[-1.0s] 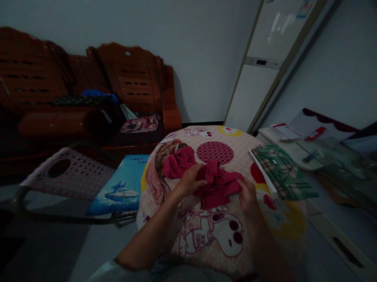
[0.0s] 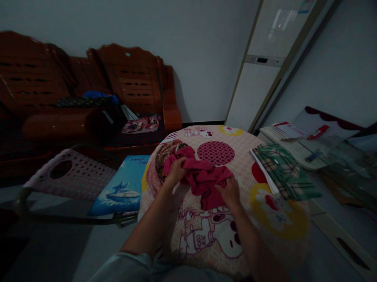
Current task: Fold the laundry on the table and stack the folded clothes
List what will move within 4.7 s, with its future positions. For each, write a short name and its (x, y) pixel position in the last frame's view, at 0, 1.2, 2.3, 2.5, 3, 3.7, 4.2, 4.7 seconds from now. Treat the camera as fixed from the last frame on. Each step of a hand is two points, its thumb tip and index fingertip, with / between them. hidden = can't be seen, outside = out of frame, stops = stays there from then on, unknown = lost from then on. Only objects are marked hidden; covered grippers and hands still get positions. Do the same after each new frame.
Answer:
magenta shirt: (203, 176) (215, 180) (212, 204) (212, 198) (210, 180) (215, 179) stops
left hand: (189, 167)/(191, 165) (197, 175)/(198, 172) unknown
right hand: (217, 185)/(221, 178) (249, 190)/(250, 189) (249, 169)/(250, 163) (245, 157)/(245, 152) (230, 179)/(231, 181) (276, 183)/(276, 180) (245, 194)/(248, 187) (243, 198)/(243, 190)

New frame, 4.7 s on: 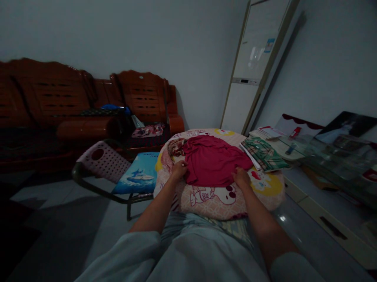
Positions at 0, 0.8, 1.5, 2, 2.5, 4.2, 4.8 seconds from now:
magenta shirt: (212, 161) (215, 163) (214, 163) (214, 167) (213, 166) (217, 168) (216, 169)
left hand: (185, 169)/(187, 166) (187, 173)/(187, 168) (182, 175)/(185, 175) (196, 175)/(197, 176) (209, 191)/(212, 192) (188, 140)/(187, 140) (186, 146)/(187, 139)
right hand: (234, 174)/(235, 170) (247, 175)/(246, 173) (223, 186)/(218, 187) (230, 190)/(224, 188) (235, 189)/(231, 188) (189, 186)/(188, 174) (189, 186)/(186, 174)

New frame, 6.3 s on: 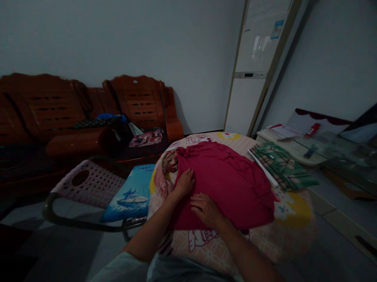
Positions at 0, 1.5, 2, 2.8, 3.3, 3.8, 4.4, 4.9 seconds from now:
magenta shirt: (221, 183) (214, 186) (215, 189) (214, 190) (215, 186) (218, 179) (219, 180) (223, 179)
left hand: (193, 179)/(195, 171) (201, 182)/(203, 172) (201, 182)/(204, 172) (201, 180)/(199, 170) (201, 179)/(198, 169) (187, 180)/(186, 168) (186, 193)/(191, 181) (206, 202)/(204, 209)

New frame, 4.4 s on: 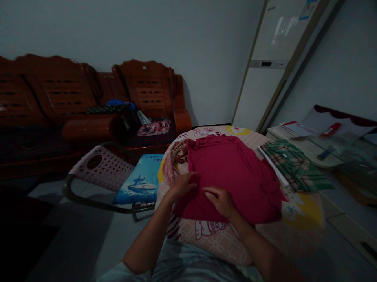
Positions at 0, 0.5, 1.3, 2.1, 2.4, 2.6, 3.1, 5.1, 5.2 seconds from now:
magenta shirt: (227, 175) (232, 174) (233, 174) (234, 176) (236, 175) (237, 176) (238, 176) (219, 176) (218, 176)
left hand: (194, 185)/(198, 174) (214, 195)/(211, 201) (212, 194)/(210, 178) (203, 143)/(201, 140) (209, 144)/(212, 146) (214, 150)/(220, 150) (219, 156)/(225, 150) unknown
right hand: (206, 194)/(201, 190) (209, 190)/(205, 183) (214, 185)/(209, 181) (213, 192)/(208, 187) (222, 197)/(216, 186) (227, 200)/(219, 185) (232, 201)/(224, 187) (185, 210)/(182, 209) (183, 212)/(182, 211)

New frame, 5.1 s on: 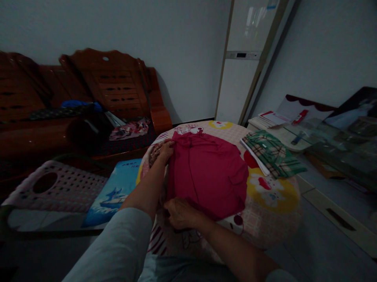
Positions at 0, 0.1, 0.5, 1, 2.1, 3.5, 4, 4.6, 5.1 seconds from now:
right hand: (170, 220)/(167, 219) (167, 222)/(167, 221) (192, 202)/(187, 204) (239, 185)/(236, 179) (269, 185)/(265, 183) (232, 145)/(233, 147) (234, 127)/(232, 125) (230, 143)/(231, 145) (232, 142)/(235, 141)

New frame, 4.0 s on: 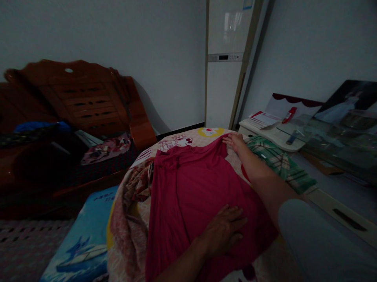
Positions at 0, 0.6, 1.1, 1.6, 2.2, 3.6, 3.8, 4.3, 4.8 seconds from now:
left hand: (244, 241)/(249, 221) (245, 241)/(250, 220) (246, 242)/(250, 219) (245, 234)/(249, 216) (251, 255)/(251, 242) (253, 229)/(253, 216) (241, 211)/(240, 198) (235, 224)/(239, 214) (238, 228)/(244, 219)
right hand: (226, 135)/(224, 134) (225, 153)/(226, 155) (227, 152)/(229, 150) (262, 190)/(257, 188) (279, 203)/(278, 204) (273, 209)/(272, 209) (251, 222)/(249, 216) (235, 165)/(232, 164) (221, 150)/(220, 151)

